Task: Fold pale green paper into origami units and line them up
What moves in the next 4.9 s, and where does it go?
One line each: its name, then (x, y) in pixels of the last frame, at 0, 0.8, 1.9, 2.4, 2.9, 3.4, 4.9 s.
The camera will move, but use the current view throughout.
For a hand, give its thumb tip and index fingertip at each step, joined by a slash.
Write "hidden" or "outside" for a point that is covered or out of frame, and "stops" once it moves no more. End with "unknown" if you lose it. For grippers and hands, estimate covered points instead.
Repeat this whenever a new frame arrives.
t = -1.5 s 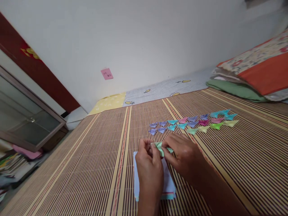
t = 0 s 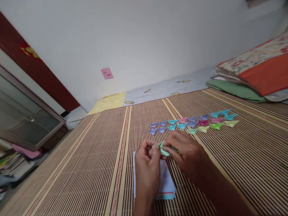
pale green folded paper: (162, 149) (163, 154) (166, 150) (165, 150) (165, 150) (159, 145) (161, 144)
left hand: (158, 142)/(159, 149) (162, 152)/(167, 156) (162, 148)/(166, 154) (163, 149)/(167, 153) (162, 148)/(165, 154) (155, 145)/(159, 148) (155, 145)/(161, 145)
right hand: (165, 143)/(166, 152) (165, 146)/(168, 157) (170, 144)/(168, 150) (169, 143)/(168, 152) (170, 143)/(167, 153) (169, 150)/(160, 149) (161, 144)/(159, 139)

